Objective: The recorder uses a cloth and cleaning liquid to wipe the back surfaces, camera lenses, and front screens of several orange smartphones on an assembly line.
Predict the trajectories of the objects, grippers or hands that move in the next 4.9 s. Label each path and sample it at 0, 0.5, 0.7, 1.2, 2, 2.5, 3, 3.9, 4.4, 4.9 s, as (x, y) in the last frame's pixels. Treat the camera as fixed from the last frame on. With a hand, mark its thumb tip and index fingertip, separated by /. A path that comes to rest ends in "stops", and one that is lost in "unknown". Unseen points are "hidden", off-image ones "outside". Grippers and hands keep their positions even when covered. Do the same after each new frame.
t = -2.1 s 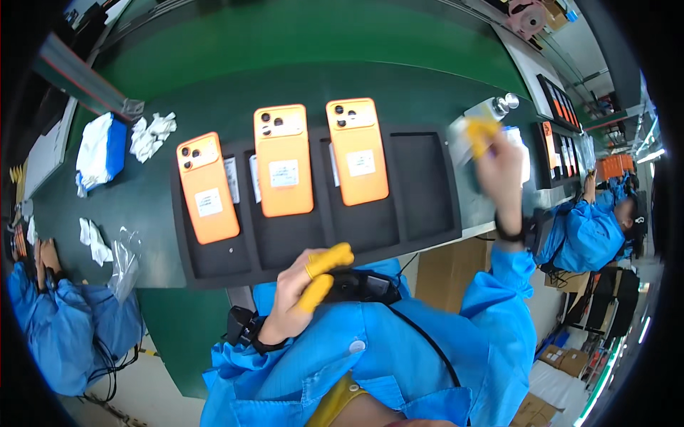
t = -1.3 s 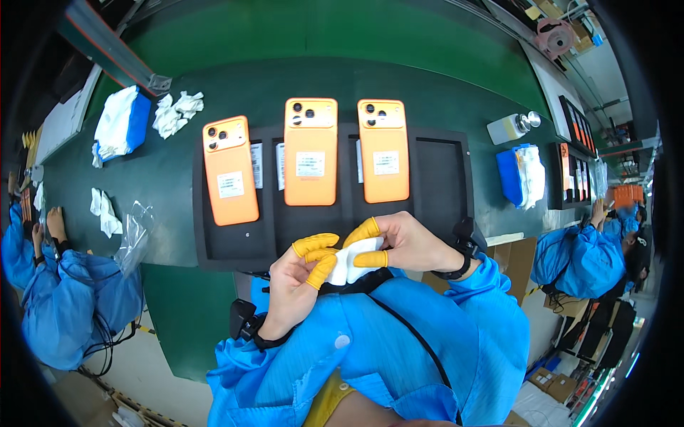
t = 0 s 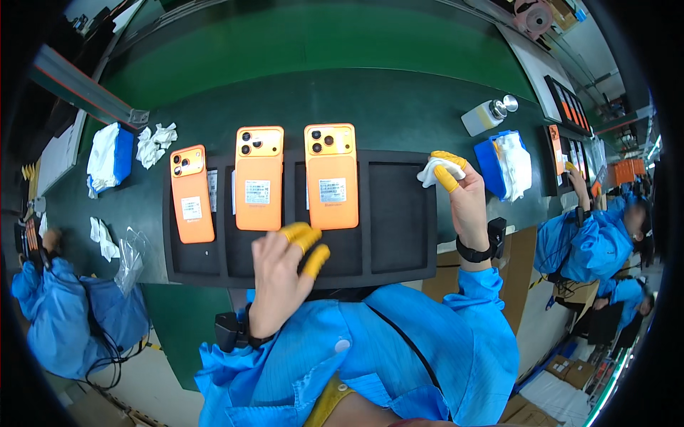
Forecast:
orange smartphone: (331, 176) (334, 176) (353, 177) (360, 177) (328, 171) (338, 175) stops
orange smartphone: (191, 194) (191, 194) (191, 194) (191, 194) (191, 194) (191, 194) (191, 194) (190, 194) (188, 196) (205, 186)
white cleaning cloth: (438, 171) (412, 180) (413, 178) (411, 180) (426, 186) (419, 184) (413, 189) (416, 186) (420, 178) (422, 168)
left hand: (323, 255)/(316, 236) (332, 220)/(304, 196) (356, 224)/(334, 194) (362, 232)/(342, 206) (333, 224)/(326, 224) (266, 206)/(238, 186) (272, 204)/(243, 185) (218, 220)/(207, 193) (205, 220)/(193, 208) (189, 229)/(182, 203)
right hand: (437, 168)/(435, 158) (423, 173)/(416, 166) (426, 170)/(418, 161) (426, 173)/(419, 164) (427, 171)/(424, 169) (423, 172)/(418, 169) (409, 189)/(413, 177) (417, 181)/(417, 170) (421, 173)/(419, 161) (424, 164)/(422, 155)

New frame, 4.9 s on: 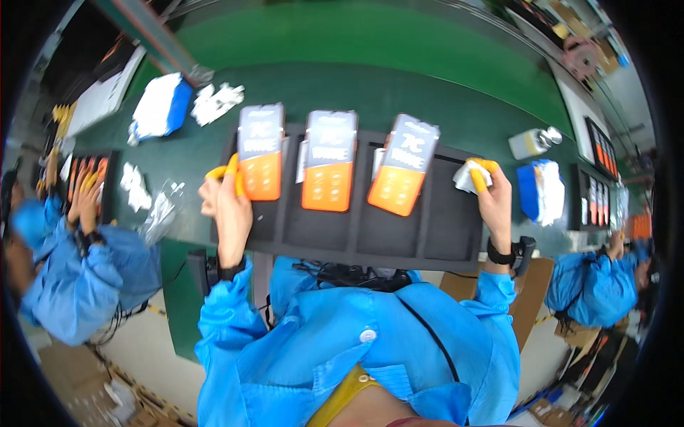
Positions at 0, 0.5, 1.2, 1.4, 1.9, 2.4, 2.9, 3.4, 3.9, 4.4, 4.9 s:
white cleaning cloth: (469, 177) (403, 222) (410, 197) (402, 196) (387, 201) (387, 174) (423, 159) (378, 204) (378, 162) (410, 127) (401, 150)
left hand: (232, 193)/(231, 166) (391, 221)/(398, 212) (397, 230)/(388, 190) (396, 223)/(391, 196) (356, 187)/(363, 182) (364, 151)/(369, 143) (343, 146)/(340, 127) (361, 182)/(357, 171) (352, 144)/(344, 134) (380, 151)/(376, 142) (378, 144)/(371, 131)
right hand: (471, 174)/(471, 165) (411, 209)/(403, 197) (425, 193)/(412, 189) (417, 195)/(405, 194) (423, 181)/(411, 178) (422, 155)/(419, 148) (440, 145)/(436, 138) (400, 214)/(386, 190) (403, 147)/(405, 133) (439, 151)/(446, 140) (427, 148)/(429, 137)

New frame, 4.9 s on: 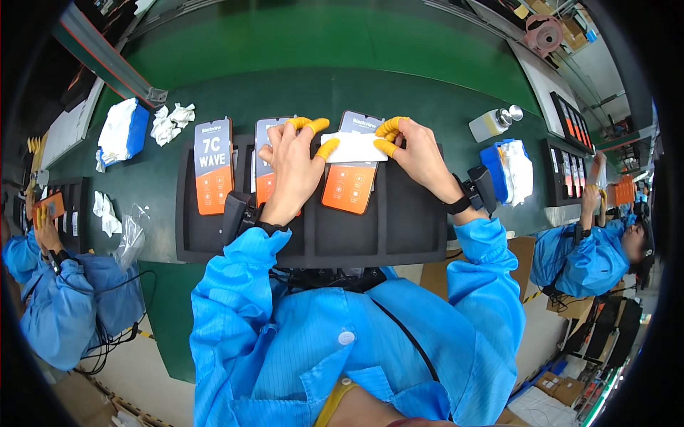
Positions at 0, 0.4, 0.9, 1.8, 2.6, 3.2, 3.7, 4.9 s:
white cleaning cloth: (354, 147) (344, 153) (493, 111) (503, 103) (334, 203) (353, 109) (340, 109) (506, 103)
left hand: (329, 145)/(321, 132) (333, 153)/(328, 144) (344, 211)/(335, 158) (337, 235)/(335, 211) (336, 245)/(329, 231) (330, 244)/(322, 230) (338, 243)/(327, 228) (254, 251)/(265, 234)
right hand: (381, 142)/(382, 131) (351, 149)/(348, 139) (500, 120)/(506, 115) (507, 113)/(509, 105) (360, 218)/(353, 210) (369, 123)/(370, 116) (362, 120)/(354, 108) (506, 112)/(511, 105)

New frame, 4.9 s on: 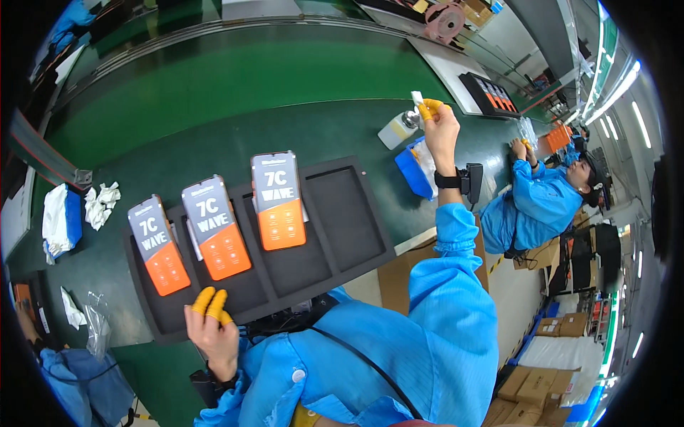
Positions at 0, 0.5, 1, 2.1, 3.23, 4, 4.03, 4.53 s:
white cleaning cloth: (419, 101) (276, 134) (203, 241) (221, 279) (225, 299) (153, 270) (169, 291) (179, 315)
left hand: (214, 312)/(219, 294) (257, 302)/(250, 292) (260, 305)/(252, 305) (259, 302)/(252, 301) (209, 310)/(177, 292) (200, 315)/(184, 302) (202, 314)/(185, 301) (204, 311)/(188, 301)
right hand: (422, 110)/(425, 102) (304, 137)/(301, 125) (250, 233)/(237, 231) (267, 272)/(254, 268) (263, 279)/(251, 274) (204, 254)/(196, 252) (212, 267)/(205, 266) (224, 282)/(211, 283)

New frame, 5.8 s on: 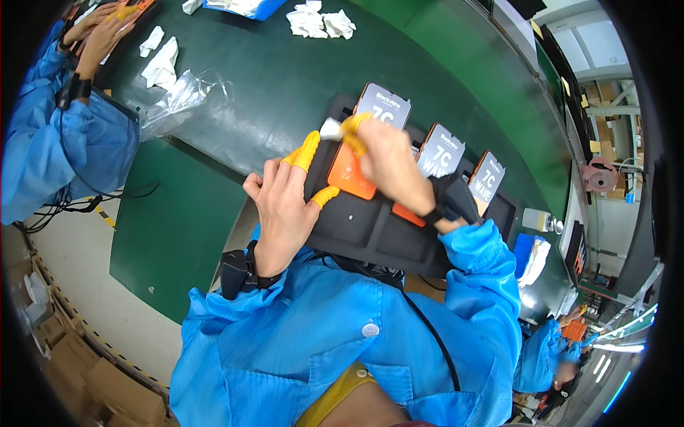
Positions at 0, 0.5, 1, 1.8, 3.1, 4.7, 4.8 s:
orange smartphone: (482, 188) (482, 188) (482, 188) (486, 211) (469, 191) stops
orange smartphone: (431, 172) (431, 172) (431, 172) (404, 154) (419, 163) stops
white cleaning cloth: (332, 129) (382, 215) (553, 213) (565, 229) (551, 217) (460, 177) (464, 182)
left hand: (329, 191)/(313, 147) (301, 197)/(304, 159) (349, 185)/(356, 169) (366, 182)/(374, 149) (247, 134)/(255, 102) (392, 247)/(406, 235) (392, 247)/(407, 233)
right hand: (362, 144)/(354, 130) (355, 212)/(353, 200) (550, 222)/(556, 218) (453, 216)/(465, 210) (548, 226)/(555, 225) (455, 181)/(456, 172) (453, 187)/(454, 180)

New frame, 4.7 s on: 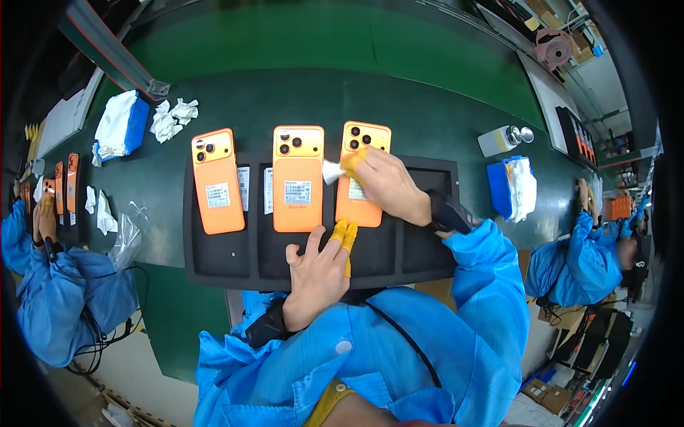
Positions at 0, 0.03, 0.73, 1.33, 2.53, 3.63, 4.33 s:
white cleaning cloth: (333, 171) (341, 172) (356, 169) (329, 203) (289, 132) (256, 185) (207, 173)
left hand: (340, 259)/(346, 242) (340, 259)/(347, 240) (336, 259)/(343, 240) (338, 263)/(342, 244) (302, 258)/(297, 254) (299, 258)/(294, 257) (267, 272)/(259, 266)
right hand: (365, 164)/(358, 156) (367, 172)/(361, 165) (373, 178)/(373, 168) (362, 203)/(353, 196) (327, 135)/(317, 127) (298, 179)/(287, 171) (249, 153)/(244, 142)

